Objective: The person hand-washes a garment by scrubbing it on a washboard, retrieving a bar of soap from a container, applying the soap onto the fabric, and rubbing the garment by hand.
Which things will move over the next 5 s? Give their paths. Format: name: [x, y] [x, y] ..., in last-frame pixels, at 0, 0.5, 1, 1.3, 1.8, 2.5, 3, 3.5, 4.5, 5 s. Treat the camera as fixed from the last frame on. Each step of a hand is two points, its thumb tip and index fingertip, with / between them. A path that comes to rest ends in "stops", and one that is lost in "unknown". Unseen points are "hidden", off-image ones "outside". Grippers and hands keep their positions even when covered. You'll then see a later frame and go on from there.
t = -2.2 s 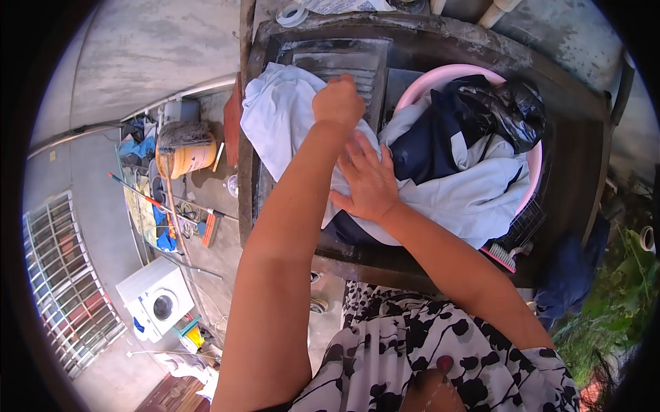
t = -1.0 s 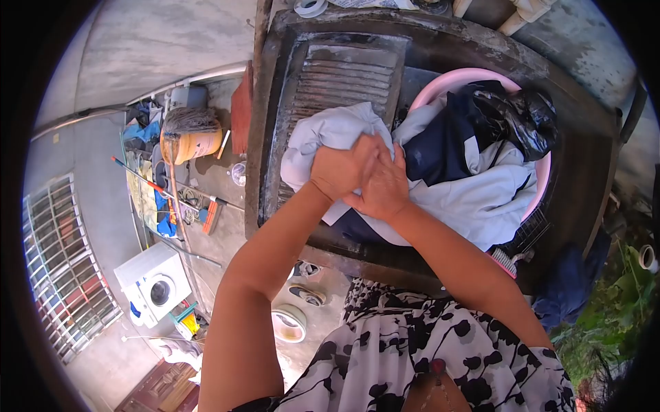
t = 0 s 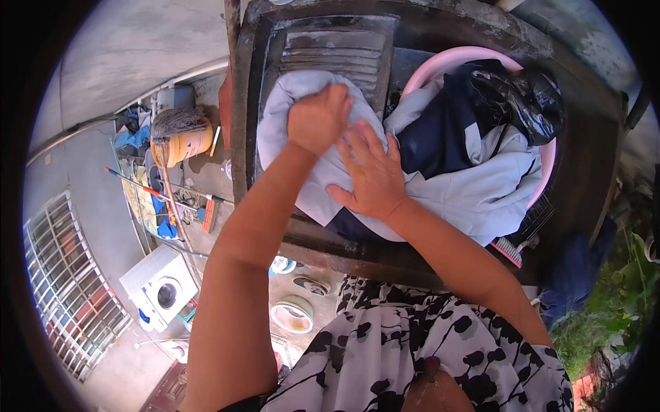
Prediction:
light grey and navy garment: [332, 170] [340, 147] [339, 146] [336, 174] [334, 153] [334, 181] [357, 167] [352, 161] [339, 176] [340, 184]
left hand: [353, 100]/[343, 96] [350, 66]/[341, 66] [351, 64]/[342, 64] [351, 121]/[346, 114] [346, 87]/[340, 85] [355, 122]/[352, 117] [342, 70]/[334, 64] [337, 62]/[330, 59] [291, 94]/[288, 89] [297, 111]/[291, 108]
right hand: [334, 188]/[340, 143] [334, 188]/[340, 141] [334, 187]/[339, 150] [339, 189]/[340, 158] [337, 187]/[333, 159] [338, 190]/[336, 160] [398, 118]/[396, 105] [415, 50]/[397, 63] [297, 81]/[303, 78] [303, 100]/[320, 104]

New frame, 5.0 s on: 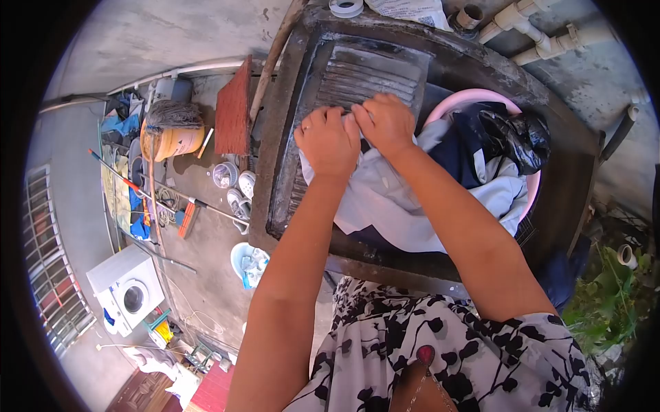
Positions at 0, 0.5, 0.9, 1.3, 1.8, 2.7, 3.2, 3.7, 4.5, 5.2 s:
light grey and navy garment: [379, 191] [382, 201] [381, 178] [373, 164] [365, 177] [359, 131] stops
white bar of soap: hidden hidden hidden hidden hidden [294, 256] [294, 256] [297, 257] [292, 262] [269, 250]
left hand: [349, 118]/[341, 115] [359, 144]/[353, 144] [320, 97]/[319, 94] [341, 103]/[329, 78] [242, 308]/[237, 303] [280, 286]/[284, 285] [295, 256]/[297, 257] [295, 250]/[297, 252] [292, 260]/[293, 261] [270, 255]/[270, 245]
right hand: [356, 110]/[367, 117] [365, 135]/[376, 144] [368, 67]/[373, 79] [373, 193]/[377, 164] [352, 198]/[346, 167] [350, 168]/[366, 136] [385, 157]/[406, 128] [394, 147]/[417, 118] [396, 149]/[420, 123] [340, 167]/[355, 137]

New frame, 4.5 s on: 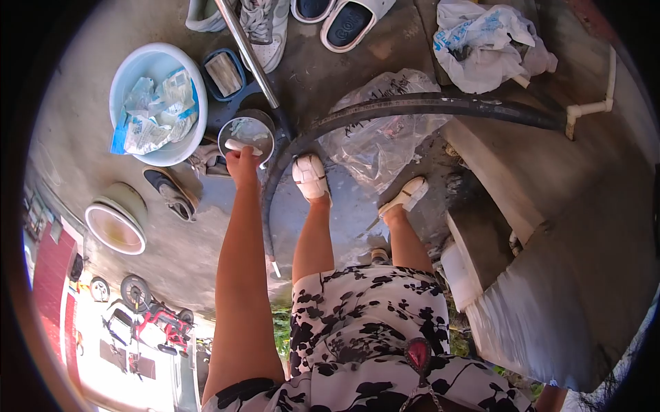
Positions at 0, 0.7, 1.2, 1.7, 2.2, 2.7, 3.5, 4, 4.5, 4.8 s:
light grey and navy garment: [617, 295] [617, 295] [602, 325] [592, 328] [595, 309] [593, 321] [596, 323] [597, 321] [598, 317] [593, 322]
white bar of soap: [243, 147] [450, 277] hidden [614, 327] [637, 297] [625, 304] [627, 316] [617, 312] [635, 297] [608, 319]
left hand: [247, 146]/[245, 147] [447, 300]/[449, 249] unknown
right hand: [601, 314]/[606, 308] [606, 308]/[616, 299] [606, 326]/[617, 315] [579, 353]/[600, 330] unknown

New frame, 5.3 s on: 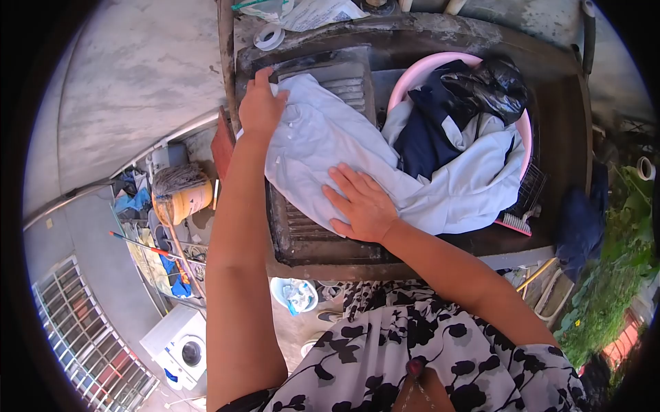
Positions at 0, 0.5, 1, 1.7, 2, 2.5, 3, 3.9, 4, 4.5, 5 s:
light grey and navy garment: [356, 160] [372, 169] [385, 174] [362, 161] [365, 162] [363, 161] [355, 163] [353, 169] [350, 168] [338, 187] [351, 195]
white bar of soap: [272, 90] [332, 145] [357, 140] [313, 103] [327, 149] [321, 153] [269, 146] [273, 165] [273, 169] [266, 191] [287, 203]
left hand: [286, 93]/[275, 78] [333, 155]/[332, 140] [374, 142]/[367, 139] [329, 98]/[317, 99] [334, 144]/[329, 138] [333, 149]/[321, 147] [275, 147]/[271, 136] [280, 167]/[264, 157] [283, 171]/[269, 161] [273, 191]/[255, 171] [298, 201]/[289, 187]
right hand: [337, 220]/[329, 190] [337, 223]/[329, 193] [341, 224]/[334, 195] [338, 220]/[330, 192] [338, 220]/[331, 192] [338, 222]/[331, 194] [337, 222]/[329, 194] [322, 188]/[321, 172] [316, 175]/[319, 165] [294, 165]/[297, 167] [327, 176]/[323, 179]

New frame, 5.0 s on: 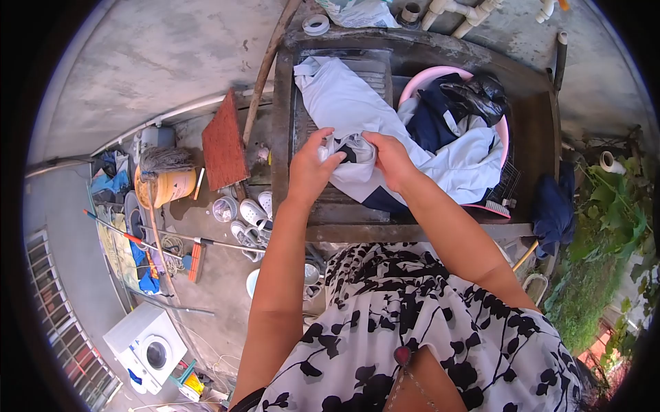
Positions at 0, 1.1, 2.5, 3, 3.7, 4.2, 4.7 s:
light grey and navy garment: [382, 149] [385, 137] [374, 138] [369, 140] [370, 145] [366, 143] [374, 135]
white bar of soap: [326, 150] [344, 132] [348, 109] [348, 109] [354, 119] [351, 109] [336, 96]
left hand: [336, 150]/[331, 136] [357, 130]/[353, 124] [360, 107]/[354, 103] [357, 111]/[352, 105] [366, 124]/[360, 120] [372, 109]/[351, 108] [351, 94]/[337, 93]
right hand: [364, 132]/[355, 139] [367, 147]/[362, 150] [359, 143]/[360, 146] stops

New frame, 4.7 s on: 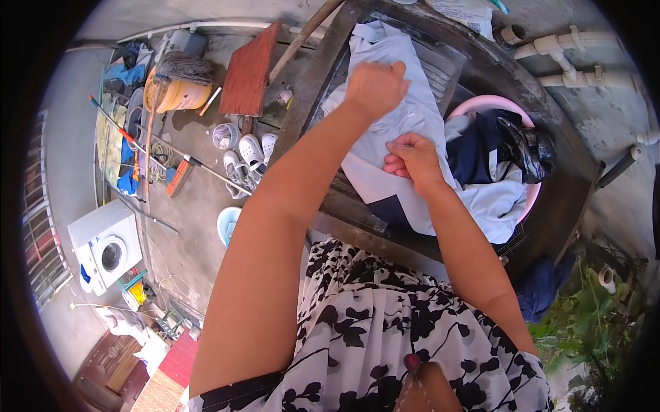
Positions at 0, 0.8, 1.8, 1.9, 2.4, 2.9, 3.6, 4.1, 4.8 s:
light grey and navy garment: [412, 139] [406, 148] [409, 141] [404, 130] [410, 132] [421, 144] [426, 144] [423, 149] [424, 166]
white bar of soap: [392, 77] [413, 133] [415, 117] [403, 87] [368, 91] [343, 20] [415, 100] [381, 98] [410, 134]
left hand: [409, 84]/[395, 75] [429, 139]/[419, 131] [426, 117]/[415, 110] [415, 94]/[404, 84] [378, 102]/[370, 76] [352, 18]/[348, 7] [426, 103]/[419, 92] [387, 109]/[392, 100] [415, 136]/[421, 128]
right hand: [389, 144]/[392, 147] [399, 137]/[399, 135] [390, 145]/[393, 148] [389, 146]/[392, 148] [390, 145]/[393, 146] [387, 176]/[393, 160] [388, 180]/[392, 157] [388, 183]/[393, 161] [455, 169]/[470, 153]

